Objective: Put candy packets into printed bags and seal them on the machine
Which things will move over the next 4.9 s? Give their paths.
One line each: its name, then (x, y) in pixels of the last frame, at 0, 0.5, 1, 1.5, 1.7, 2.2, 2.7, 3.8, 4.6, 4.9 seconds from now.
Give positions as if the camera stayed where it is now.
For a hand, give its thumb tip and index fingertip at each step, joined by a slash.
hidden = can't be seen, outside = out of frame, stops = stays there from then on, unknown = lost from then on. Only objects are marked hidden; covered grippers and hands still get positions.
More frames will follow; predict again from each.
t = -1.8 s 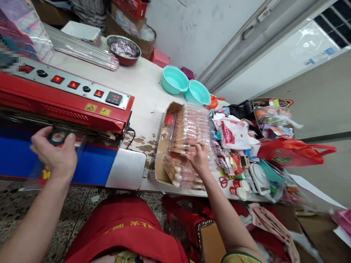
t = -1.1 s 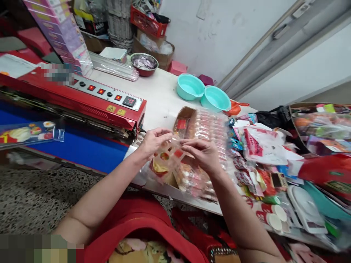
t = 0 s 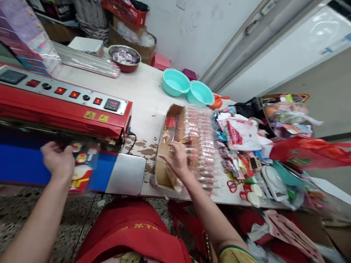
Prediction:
clear candy bag with fries print: (82, 169) (29, 166) (29, 166) (29, 166) hidden hidden hidden hidden hidden hidden
clear candy bag with fries print: hidden (193, 157) (141, 180) (107, 178) (98, 171) (40, 165) (40, 165) hidden hidden hidden
clear candy bag with fries print: hidden hidden hidden hidden hidden (190, 132) (161, 179) (76, 171) outside outside
clear candy bag with fries print: hidden hidden hidden hidden hidden hidden hidden hidden (162, 167) (109, 192)
left hand: (78, 147)/(63, 142) (140, 156)/(136, 147) (145, 141)/(146, 143) (114, 147)/(112, 148) (102, 149)/(97, 147) (107, 152)/(99, 145) (150, 147)/(146, 134) (77, 145)/(63, 142) (148, 146)/(142, 133) (134, 145)/(132, 147)
right hand: (162, 153)/(166, 144) (201, 153)/(200, 154) (162, 151)/(162, 148) (127, 147)/(132, 144) (121, 140)/(126, 139) (198, 138)/(199, 136) (180, 145)/(178, 145) (161, 138)/(166, 132) (188, 137)/(187, 137) (146, 152)/(147, 150)

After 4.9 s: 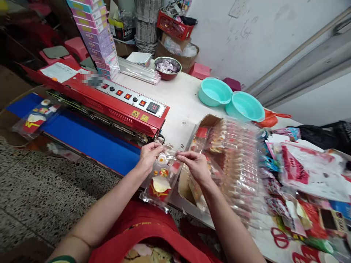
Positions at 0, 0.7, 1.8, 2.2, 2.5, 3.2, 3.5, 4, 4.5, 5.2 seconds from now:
clear candy bag with fries print: (162, 180) hidden (38, 119) (38, 119) hidden hidden hidden hidden hidden hidden
clear candy bag with fries print: hidden hidden (163, 183) (138, 169) (121, 157) (77, 126) (77, 126) (77, 126) hidden hidden
clear candy bag with fries print: hidden hidden hidden hidden hidden (221, 136) (170, 173) (153, 177) (144, 166) (142, 168)
right hand: (176, 156)/(177, 155) (175, 140)/(184, 134) (178, 158)/(179, 156) (153, 143)/(157, 144) (192, 134)/(200, 128) (246, 126)/(246, 125) (188, 150)/(189, 150) (172, 154)/(174, 157) (169, 160)/(167, 162) (160, 161)/(161, 162)

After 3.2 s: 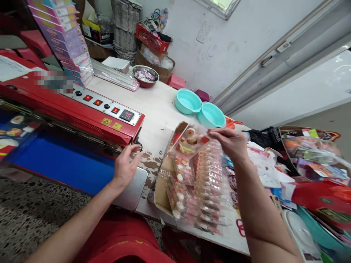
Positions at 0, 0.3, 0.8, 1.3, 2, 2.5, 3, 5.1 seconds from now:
clear candy bag with fries print: (189, 143) (145, 183) (129, 189) (119, 178) (117, 180) (116, 181) (115, 179) (58, 153)
left hand: (143, 152)/(141, 145) (150, 149)/(148, 150) (132, 179)/(128, 163) (127, 177)/(128, 173) (131, 174)/(131, 170) (131, 177)/(136, 174) (127, 175)/(126, 164) unknown
right hand: (208, 134)/(208, 133) (160, 158)/(161, 157) (147, 162)/(149, 165) (144, 169)/(142, 171) (135, 171)/(136, 172) (136, 173)/(138, 171) (138, 175)/(143, 176) (206, 135)/(207, 131)

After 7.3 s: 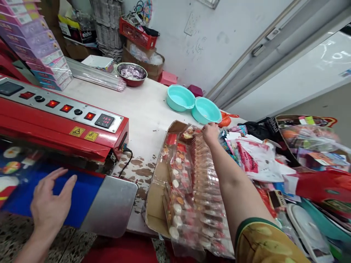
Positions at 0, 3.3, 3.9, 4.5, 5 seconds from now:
bunch of clear candy bags: (181, 186) (180, 189) (181, 195) (185, 196) (182, 152)
left hand: (75, 175)/(67, 168) (188, 144)/(187, 145) (196, 147)/(193, 143) unknown

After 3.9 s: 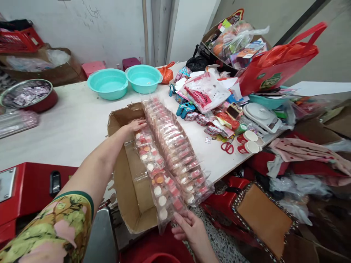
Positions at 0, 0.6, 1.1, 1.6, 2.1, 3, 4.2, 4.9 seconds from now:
bunch of clear candy bags: (158, 174) (156, 176) (137, 138) (131, 139) stops
clear candy bag with fries print: hidden hidden (143, 176) (145, 183) (93, 233) outside outside outside
right hand: (174, 210)/(175, 214) (165, 212)/(168, 208) (142, 160)/(147, 159) (151, 167)/(154, 165) (123, 194)/(130, 171) (67, 253)/(83, 214) (46, 251)/(62, 235) (47, 219)/(69, 197)

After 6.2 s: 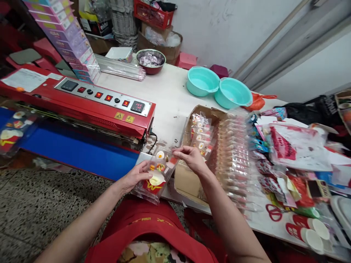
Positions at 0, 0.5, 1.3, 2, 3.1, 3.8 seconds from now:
clear candy bag with fries print: (157, 175) (139, 179) (93, 156) (93, 156) hidden hidden
clear candy bag with fries print: hidden (195, 155) (202, 150) (153, 171) (108, 159) (42, 141)
clear candy bag with fries print: hidden hidden hidden (195, 148) (197, 145) (164, 166)
left hand: (155, 173)/(158, 160) (146, 145)/(143, 149) (123, 146)/(110, 138) (154, 161)/(155, 153) (109, 141)/(96, 136) (166, 157)/(164, 145)
right hand: (173, 153)/(174, 153) (153, 154)/(157, 153) (194, 153)/(219, 152) (166, 149)/(167, 149) (187, 146)/(206, 142) (171, 151)/(185, 131)

